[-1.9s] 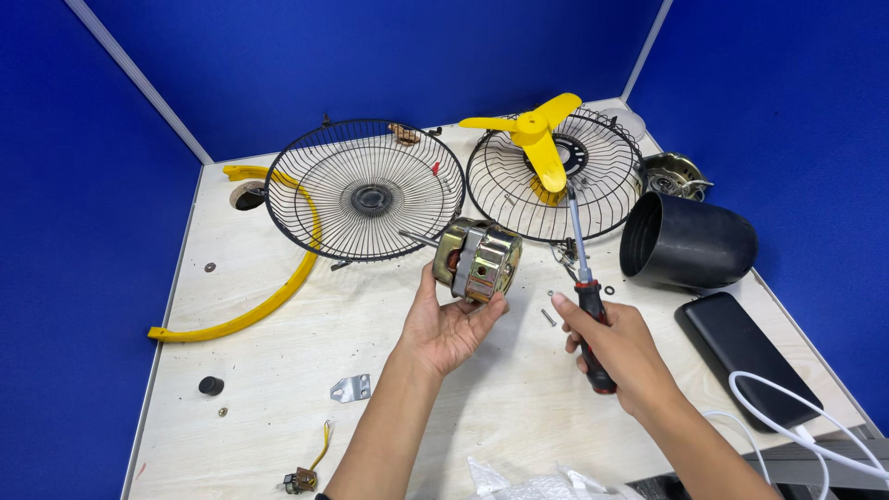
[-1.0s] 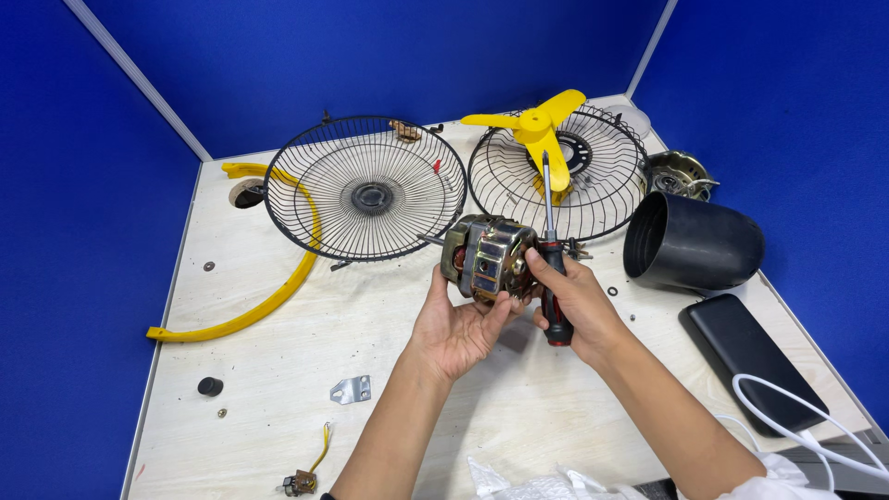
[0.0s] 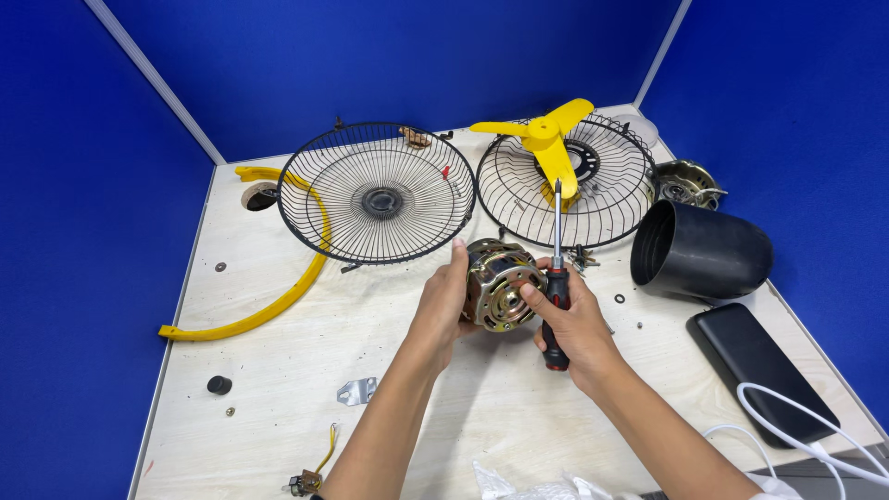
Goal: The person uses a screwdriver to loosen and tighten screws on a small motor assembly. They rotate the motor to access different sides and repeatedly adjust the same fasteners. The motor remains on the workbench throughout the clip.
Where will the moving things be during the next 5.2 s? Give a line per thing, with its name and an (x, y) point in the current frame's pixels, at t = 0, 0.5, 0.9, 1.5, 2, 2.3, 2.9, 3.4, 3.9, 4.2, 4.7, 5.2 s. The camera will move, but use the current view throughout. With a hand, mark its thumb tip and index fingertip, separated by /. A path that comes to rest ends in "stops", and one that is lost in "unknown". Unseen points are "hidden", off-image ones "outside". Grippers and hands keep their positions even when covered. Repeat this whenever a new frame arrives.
brass-colored fan motor: (500, 285) (496, 297) (493, 298) (493, 300) (493, 301) (492, 301) (488, 291) (490, 282) stops
red and black screwdriver: (557, 276) (553, 290) (550, 290) (549, 293) (549, 297) (548, 297) (545, 289) (565, 318) (566, 332) (564, 332) (564, 329) (563, 340)
left hand: (460, 247)/(479, 270) (477, 282)/(470, 273) (476, 280)/(465, 266) (474, 282)/(468, 267) (477, 290)/(468, 275) (483, 281)/(468, 279) (503, 307)/(444, 254) (509, 294)/(456, 254) (518, 290)/(468, 260) (514, 292)/(467, 261) (515, 293)/(472, 239) (514, 299)/(481, 252)
right hand: (521, 282)/(530, 271) (520, 298)/(529, 285) (515, 300)/(523, 288) (516, 302)/(523, 288) (515, 303)/(519, 295) (514, 307)/(520, 293) (516, 291)/(521, 289) (550, 342)/(567, 324) (565, 360)/(579, 323) (562, 360)/(577, 323) (558, 353)/(572, 325) (550, 337)/(571, 376)

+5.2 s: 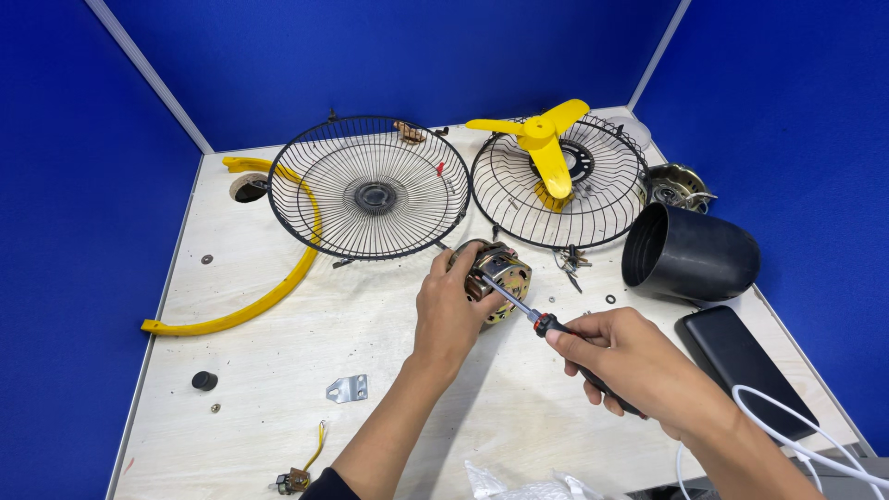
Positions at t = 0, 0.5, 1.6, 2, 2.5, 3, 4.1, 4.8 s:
red and black screwdriver: (557, 337) (557, 341) (641, 339) (654, 346) (644, 342) stops
long silver bolt: (596, 319) (596, 319) (596, 319) (596, 319) (596, 319) (594, 323) (519, 279) (504, 288)
left hand: (507, 296)/(476, 248) (506, 293)/(473, 246) (503, 289)/(448, 255) (505, 307)/(446, 259) (495, 304)/(441, 262) (501, 316)/(444, 263) (488, 335)/(460, 255) (476, 341)/(463, 259)
right hand: (545, 334)/(564, 373) (558, 332)/(543, 358) (637, 363)/(656, 351) (650, 373)/(672, 355) (624, 350)/(636, 327) (602, 335)/(606, 333) (532, 293)/(533, 293) (511, 302)/(517, 297)

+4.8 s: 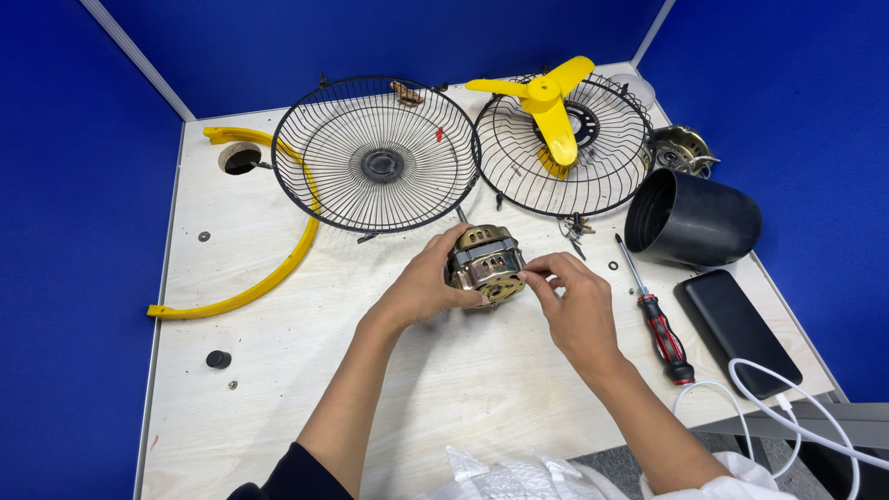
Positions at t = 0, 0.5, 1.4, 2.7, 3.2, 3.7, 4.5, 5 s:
small metal nut: (561, 268) (561, 268) (561, 268) (531, 269) (526, 274) (521, 272) stops
left hand: (485, 312)/(468, 228) (478, 323)/(474, 233) (470, 311)/(476, 228) (514, 313)/(488, 242) (495, 303)/(490, 240) (499, 304)/(512, 275) stops
right hand: (521, 273)/(526, 267) (522, 272)/(523, 264) (504, 301)/(513, 286) (540, 270)/(529, 274) (532, 272)/(522, 276) (524, 273)/(522, 276) (523, 276)/(520, 275) (523, 286)/(519, 279)

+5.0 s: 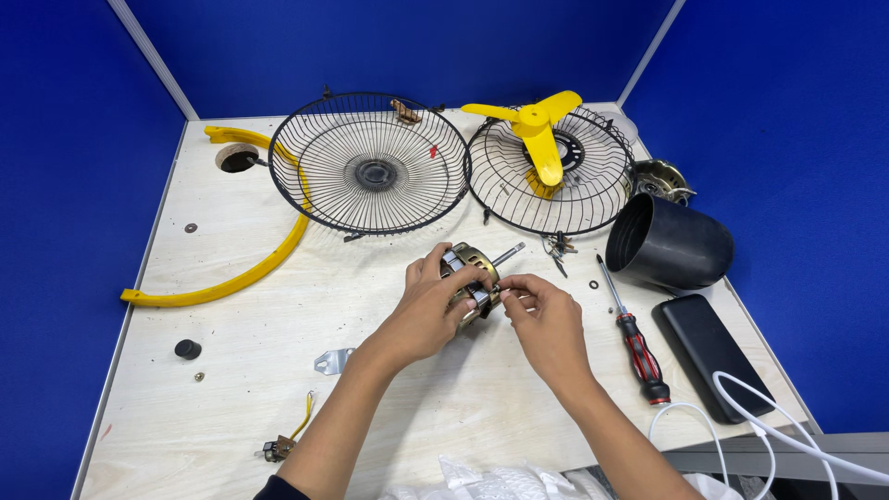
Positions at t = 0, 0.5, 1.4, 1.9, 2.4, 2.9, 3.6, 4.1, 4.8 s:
small metal nut: (499, 289) (548, 337) (646, 432) stops
right hand: (503, 295)/(500, 288) (511, 317)/(498, 282) (481, 379)/(481, 335) (448, 467)/(419, 418) (458, 423)/(443, 367) (517, 373)/(508, 336) outside/(422, 481) (548, 390)/(547, 365) (647, 439)/(650, 417)

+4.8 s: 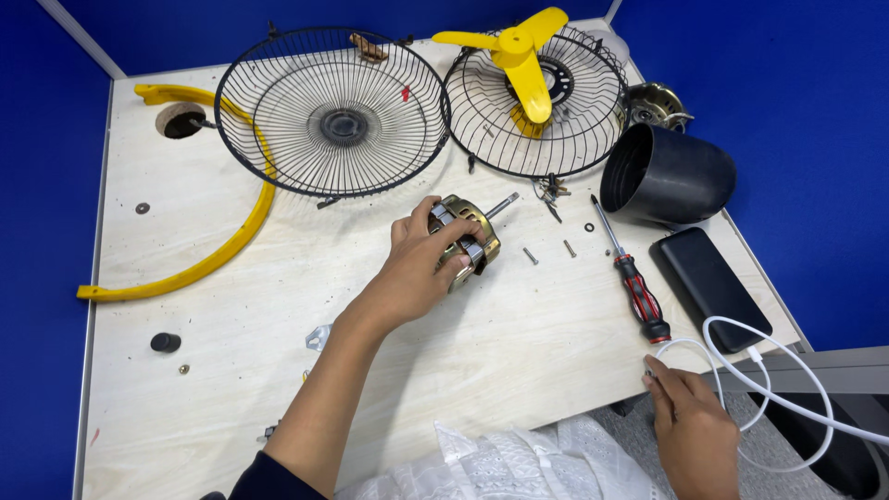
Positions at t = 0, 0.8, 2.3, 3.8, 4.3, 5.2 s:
small metal nut: (649, 374) (526, 210) (490, 236) stops
right hand: (648, 383)/(652, 361) (534, 209)/(536, 199) (492, 237)/(490, 244) (492, 235)/(487, 239) (492, 244)/(490, 234) (491, 247)/(494, 237)

